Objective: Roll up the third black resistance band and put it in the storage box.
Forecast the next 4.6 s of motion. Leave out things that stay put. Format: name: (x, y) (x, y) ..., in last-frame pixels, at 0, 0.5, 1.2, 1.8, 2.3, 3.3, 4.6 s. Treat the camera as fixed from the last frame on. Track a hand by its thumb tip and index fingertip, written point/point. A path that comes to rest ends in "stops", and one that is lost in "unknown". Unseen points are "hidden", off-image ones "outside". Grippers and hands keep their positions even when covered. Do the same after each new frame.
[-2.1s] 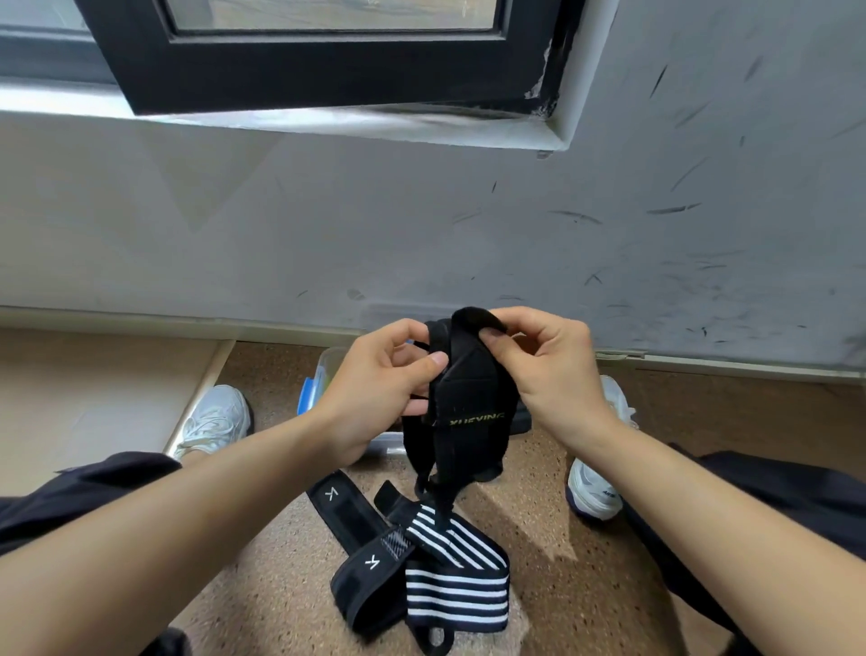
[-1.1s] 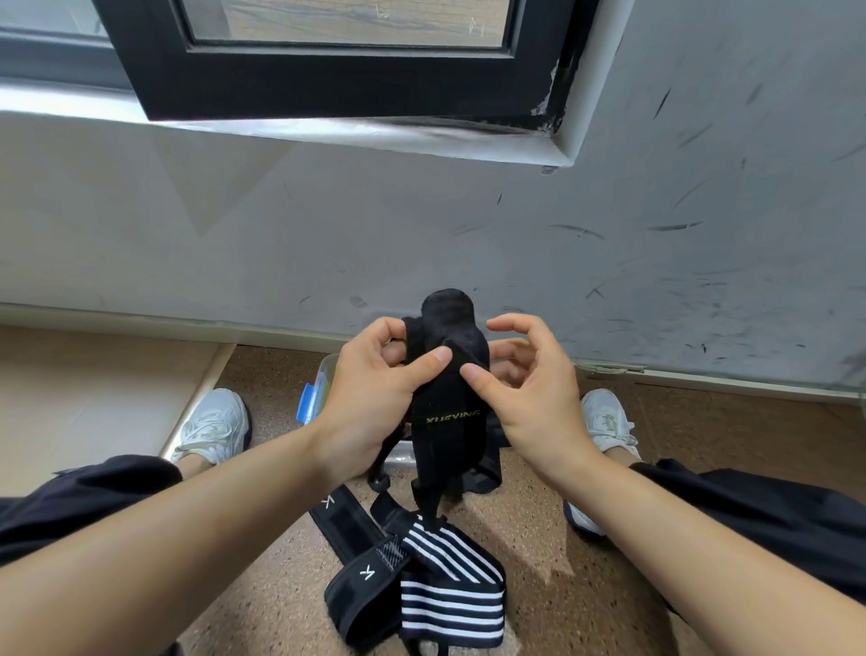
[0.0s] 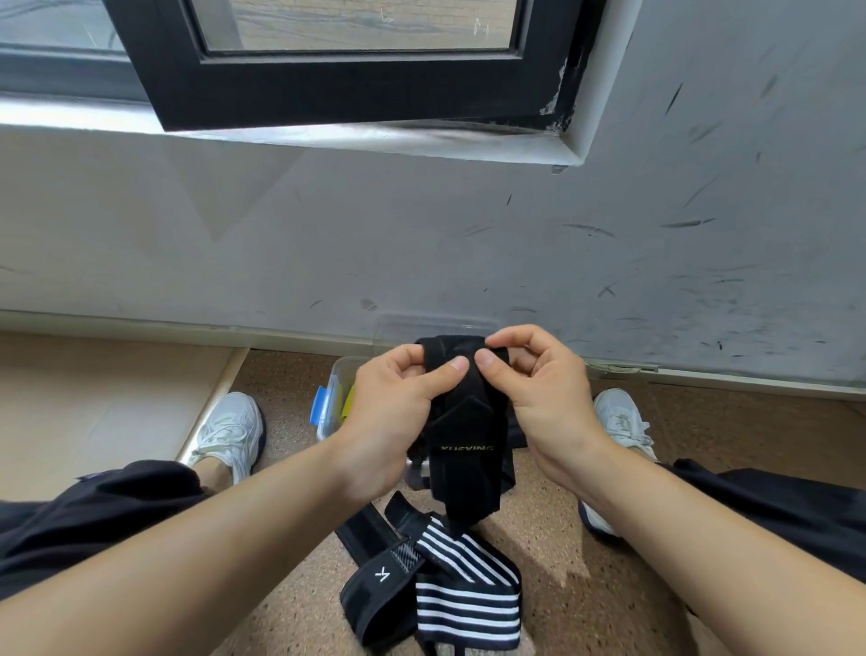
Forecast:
black band with yellow lettering: (465, 413) (470, 409) (517, 432) (519, 422) (447, 449) (516, 334) (477, 309)
left hand: (465, 363)/(462, 356) (456, 358)/(460, 353) (467, 423)/(489, 392) (415, 459)/(413, 457) (438, 416)/(438, 418) (486, 277)/(490, 226) (446, 246)/(455, 241)
right hand: (478, 356)/(487, 339) (479, 354)/(495, 330) (500, 392)/(493, 377) (571, 357)/(567, 356) (511, 400)/(507, 396) (518, 234)/(502, 271) (489, 241)/(476, 241)

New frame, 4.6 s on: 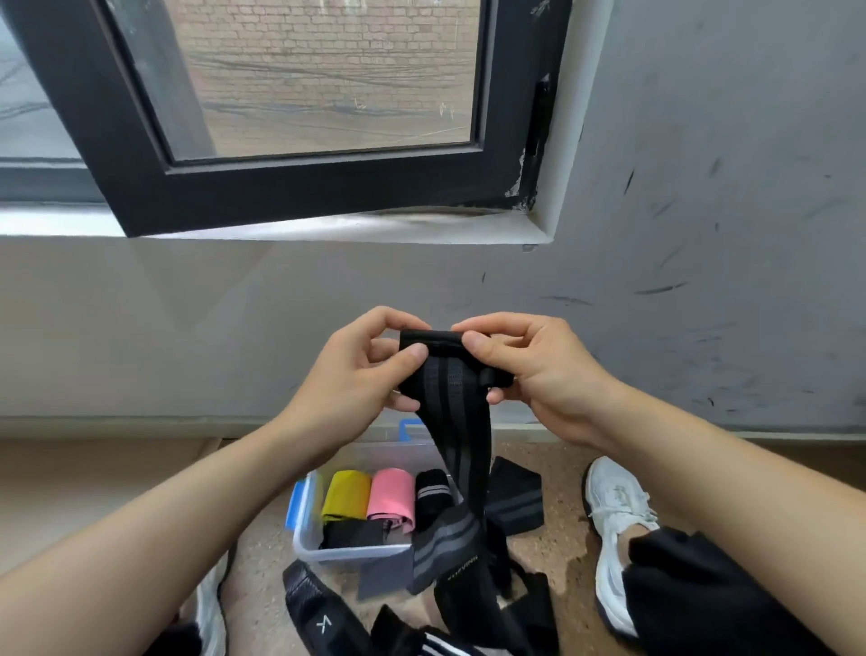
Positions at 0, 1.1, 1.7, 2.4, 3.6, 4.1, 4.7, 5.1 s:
black band with yellow lettering: (457, 413) (447, 418) (441, 415) (445, 418) (447, 421) (433, 421) (437, 425) (429, 419)
left hand: (420, 347)/(429, 341) (418, 343)/(436, 344) (417, 367)/(419, 343) (423, 359)/(442, 354) (419, 342)/(433, 358) (422, 371)/(421, 339) (416, 348)/(429, 359) (420, 367)/(423, 335)
right hand: (464, 339)/(451, 339) (460, 353)/(448, 332) (456, 347)/(443, 343) (459, 360)/(449, 339) (461, 368)/(453, 338) (455, 331)/(435, 358) (449, 376)/(444, 340) (453, 331)/(432, 351)

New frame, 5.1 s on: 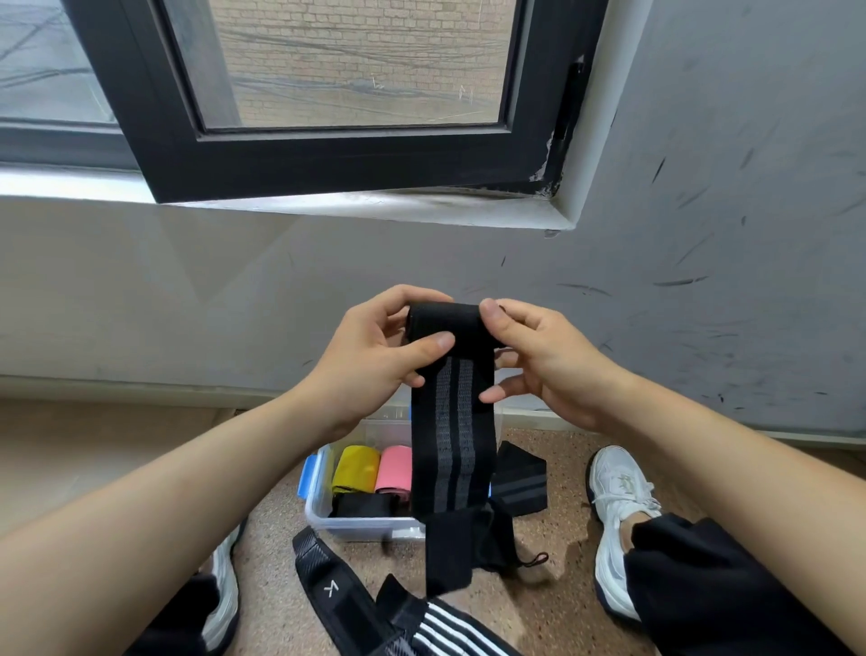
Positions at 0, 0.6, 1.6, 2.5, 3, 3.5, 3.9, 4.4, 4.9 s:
black band with yellow lettering: (452, 392) (461, 385) (458, 391) (454, 387) (442, 379) (447, 379) (447, 375) (450, 373) (454, 369)
left hand: (446, 341)/(449, 311) (448, 315)/(462, 327) (449, 322)/(457, 338) (450, 342)/(444, 313) (446, 330)/(439, 325) (450, 361)/(439, 301) (443, 339)/(450, 325) (450, 362)/(439, 310) (450, 352)/(451, 325)
right hand: (480, 307)/(456, 327) (474, 348)/(471, 309) (473, 341)/(467, 315) (474, 335)/(461, 308) (467, 355)/(464, 306) (471, 335)/(458, 323) (463, 368)/(459, 311) (476, 321)/(450, 325) (469, 347)/(465, 311)

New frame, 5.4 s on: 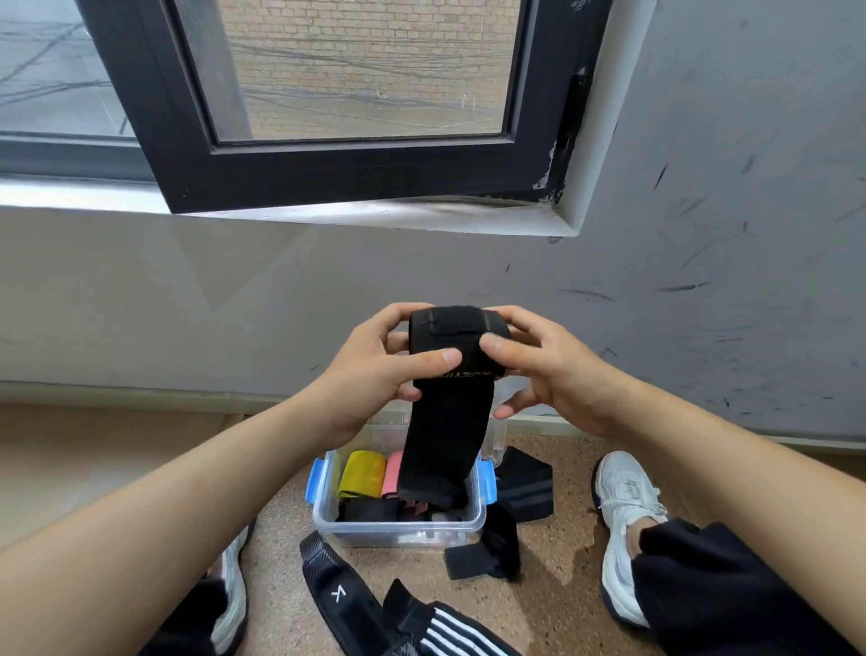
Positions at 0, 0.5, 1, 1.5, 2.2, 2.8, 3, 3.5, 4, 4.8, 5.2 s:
black band with yellow lettering: (455, 365) (464, 359) (460, 361) (469, 359) (471, 352) (471, 352) (467, 366) (466, 438) (433, 478) (431, 501) (434, 508)
left hand: (454, 358)/(444, 316) (462, 348)/(461, 335) (458, 358)/(450, 322) (464, 351)/(466, 341) (464, 374)/(453, 319) (459, 345)/(444, 330) (452, 365)/(439, 333) (457, 457)/(455, 393) (426, 499)/(413, 453) (422, 516)/(433, 487) (427, 511)/(436, 487)
right hand: (481, 346)/(466, 328) (484, 355)/(475, 315) (486, 327)/(463, 326) (486, 348)/(480, 316) (493, 327)/(473, 337) (483, 393)/(479, 321) (495, 366)/(481, 347) (472, 471)/(457, 403) (467, 490)/(461, 450) (465, 518)/(470, 485) (465, 517)/(470, 485)

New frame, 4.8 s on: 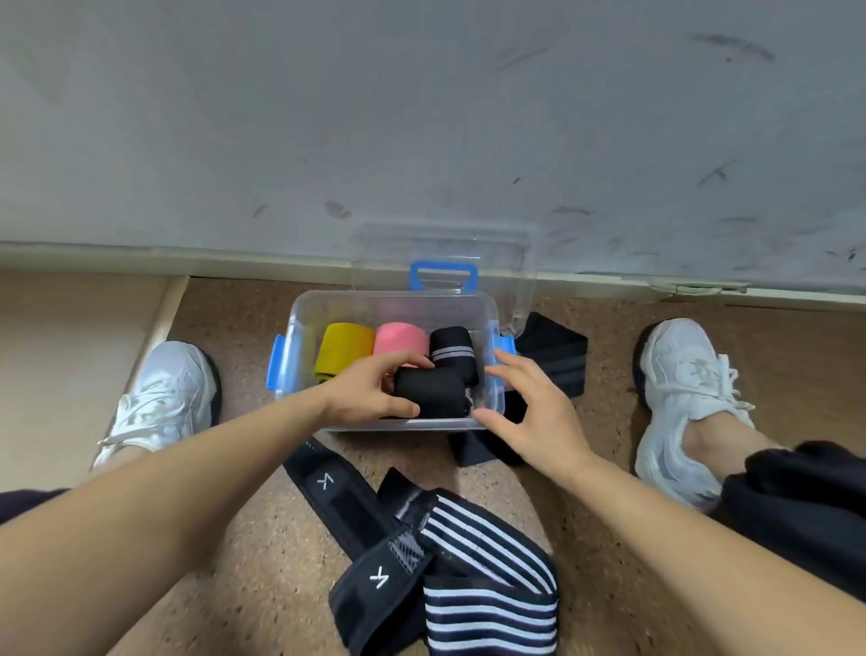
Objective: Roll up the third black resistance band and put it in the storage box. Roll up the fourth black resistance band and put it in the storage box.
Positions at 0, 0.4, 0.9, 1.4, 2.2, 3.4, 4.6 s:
black band with yellow lettering: (432, 392) (436, 395) (433, 398) (429, 404) (409, 410) stops
black band with gray stripes and white label: (548, 358) (548, 358) (548, 358) (548, 358) (534, 396) (457, 503) (455, 545)
left hand: (419, 412)/(434, 373) (426, 400)/(438, 368) (420, 396)/(437, 373) (446, 392)/(445, 384) (426, 508)/(428, 496) (329, 554)/(337, 559) (362, 536)/(370, 541)
right hand: (476, 412)/(484, 370) (476, 412)/(483, 370) (476, 411)/(483, 371) (474, 411)/(481, 371) (551, 399)/(547, 356) (570, 455)/(567, 450) (487, 455)/(507, 475)

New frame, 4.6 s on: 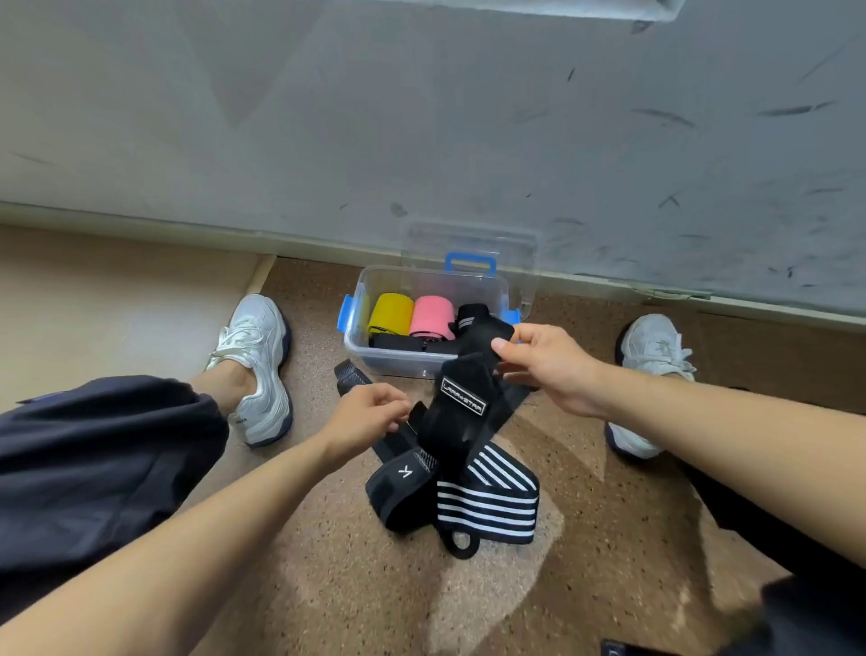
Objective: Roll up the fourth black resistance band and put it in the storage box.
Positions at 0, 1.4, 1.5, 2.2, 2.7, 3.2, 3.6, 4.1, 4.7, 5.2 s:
black band with gray stripes and white label: (468, 392) (580, 388) (574, 383) (498, 402) (517, 367) (509, 349) (493, 341) (472, 377) (491, 349) (489, 354)
black band with white stripes: (491, 496) (453, 423) (447, 399) (395, 307) (445, 302) (466, 290) (453, 268) (432, 276) (436, 271) (450, 257)
left hand: (405, 406)/(410, 411) (461, 363)/(451, 377) (458, 343)/(446, 361) (369, 192)/(350, 223) (371, 257)/(360, 266) (451, 327)/(444, 273) (447, 285)/(451, 282) (422, 229)/(435, 235) (428, 257)/(430, 256) (446, 257)/(452, 254)
right hand: (492, 347)/(503, 356) (567, 326)/(579, 331) (557, 318)/(567, 322) (454, 359)/(470, 365) (506, 291)/(515, 299) (527, 260)/(533, 264) (527, 255)/(521, 257) (471, 308)/(482, 311) (493, 255)/(495, 262) (488, 258)/(491, 263)

